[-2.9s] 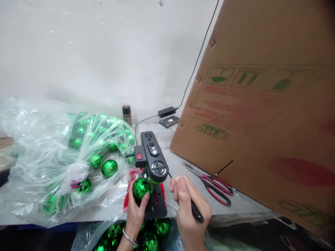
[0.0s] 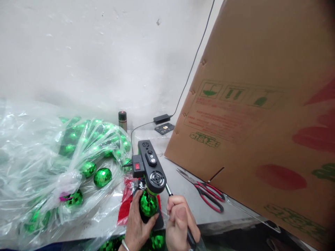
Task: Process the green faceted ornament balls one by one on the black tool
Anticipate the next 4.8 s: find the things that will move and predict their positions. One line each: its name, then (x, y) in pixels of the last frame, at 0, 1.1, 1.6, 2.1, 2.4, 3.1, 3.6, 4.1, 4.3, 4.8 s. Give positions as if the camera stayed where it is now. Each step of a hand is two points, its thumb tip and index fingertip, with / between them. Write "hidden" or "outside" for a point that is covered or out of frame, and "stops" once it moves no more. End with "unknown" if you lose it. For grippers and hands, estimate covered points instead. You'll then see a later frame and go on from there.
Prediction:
green faceted ornament ball: (103, 177) (103, 177) (111, 172) (130, 199) (143, 202) (148, 205) stops
black drill press lever: (183, 223) (182, 216) (182, 217) (186, 211) (187, 214) (186, 217) (184, 222) (184, 222) stops
right hand: (176, 205)/(167, 222) (177, 199)/(171, 221) (178, 200)/(170, 221) (178, 189)/(172, 215) (178, 193)/(172, 217) (177, 197)/(168, 214) (178, 204)/(169, 224) (176, 205)/(168, 223) (177, 205)/(168, 224) (179, 205)/(170, 224)

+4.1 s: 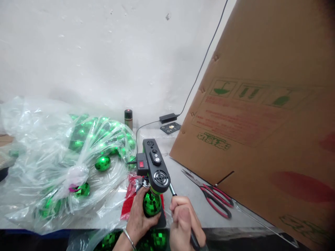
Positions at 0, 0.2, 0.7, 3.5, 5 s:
green faceted ornament ball: (103, 163) (103, 163) (103, 163) (115, 183) (143, 198)
black drill press lever: (187, 224) (187, 224) (187, 226) (185, 216) (191, 214)
left hand: (155, 212)/(148, 189) (155, 212)/(148, 189) (155, 211)/(148, 189) (119, 188)/(109, 174) (147, 202)/(135, 189)
right hand: (180, 205)/(170, 223) (180, 206)/(171, 224) (183, 206)/(172, 224) (180, 199)/(172, 217) (183, 192)/(174, 214)

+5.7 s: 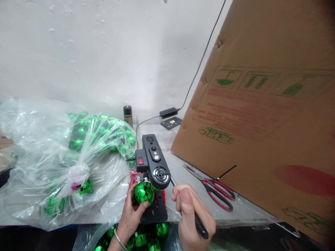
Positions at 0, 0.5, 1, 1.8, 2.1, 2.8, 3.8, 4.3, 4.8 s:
green faceted ornament ball: (144, 194) (146, 195) (148, 193) (146, 193) (149, 195) (154, 198) stops
black drill press lever: (192, 212) (192, 215) (192, 214) (191, 214) (192, 215) (192, 211) (188, 219) stops
left hand: (144, 198)/(136, 184) (148, 200)/(137, 183) (151, 201)/(140, 184) (148, 199)/(138, 182) (151, 202)/(140, 184) (155, 208)/(145, 187) (157, 207)/(148, 184) stops
right hand: (183, 190)/(173, 211) (182, 193)/(173, 211) (183, 193)/(174, 214) (184, 194)/(173, 213) (183, 194)/(174, 212) (185, 187)/(175, 209) (183, 201)/(175, 220) (184, 205)/(173, 221) (182, 204)/(172, 221)

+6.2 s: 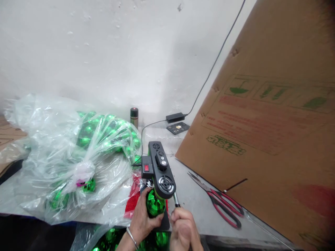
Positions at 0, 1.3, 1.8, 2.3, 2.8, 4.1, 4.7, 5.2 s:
green faceted ornament ball: hidden hidden (127, 149) (124, 181) (149, 201) (156, 201) stops
black drill press lever: (185, 230) hidden hidden (196, 219) (197, 224) (193, 228) stops

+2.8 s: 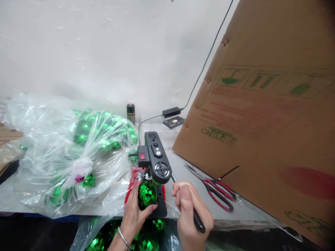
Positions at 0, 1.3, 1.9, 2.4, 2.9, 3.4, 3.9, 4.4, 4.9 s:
green faceted ornament ball: (148, 194) (154, 194) (155, 194) (155, 193) (156, 193) (156, 193) (141, 219) hidden hidden
black drill press lever: (190, 208) (187, 213) (187, 214) (187, 214) (186, 213) (175, 214) (189, 207) (186, 211) (187, 211)
left hand: (152, 203)/(141, 181) (159, 203)/(150, 181) (159, 202)/(150, 181) (159, 202)/(150, 181) (159, 202)/(151, 181) (160, 203)/(151, 181) (146, 230)/(136, 202) unknown
right hand: (183, 187)/(175, 209) (181, 197)/(172, 214) (181, 199)/(172, 215) (181, 199)/(171, 213) (183, 199)/(171, 214) (177, 208)/(167, 217) (184, 187)/(175, 211) (183, 194)/(174, 215) (183, 192)/(174, 210)

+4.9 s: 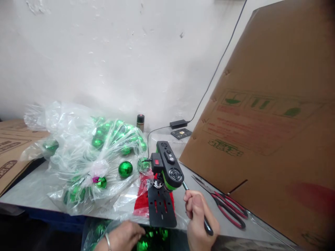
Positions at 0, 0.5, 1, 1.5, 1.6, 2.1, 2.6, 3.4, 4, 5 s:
green faceted ornament ball: (125, 169) (126, 166) (143, 193) (156, 196) (156, 197) (161, 201) stops
black drill press lever: (200, 213) (199, 207) (201, 203) (203, 204) (202, 205) (203, 205) (200, 213) (199, 216) stops
left hand: (142, 229)/(142, 233) (129, 170)/(126, 161) (139, 188)/(141, 187) (158, 202)/(147, 185) (158, 204)/(147, 185) (162, 211)/(152, 189) (164, 214)/(155, 190) stops
right hand: (196, 194)/(186, 213) (196, 191)/(188, 212) (197, 186)/(186, 205) (197, 187)/(188, 205) (197, 188)/(189, 206) (196, 186)/(189, 205) (195, 198)/(186, 216) (195, 200)/(185, 218) (193, 202)/(183, 216) (194, 203)/(184, 218)

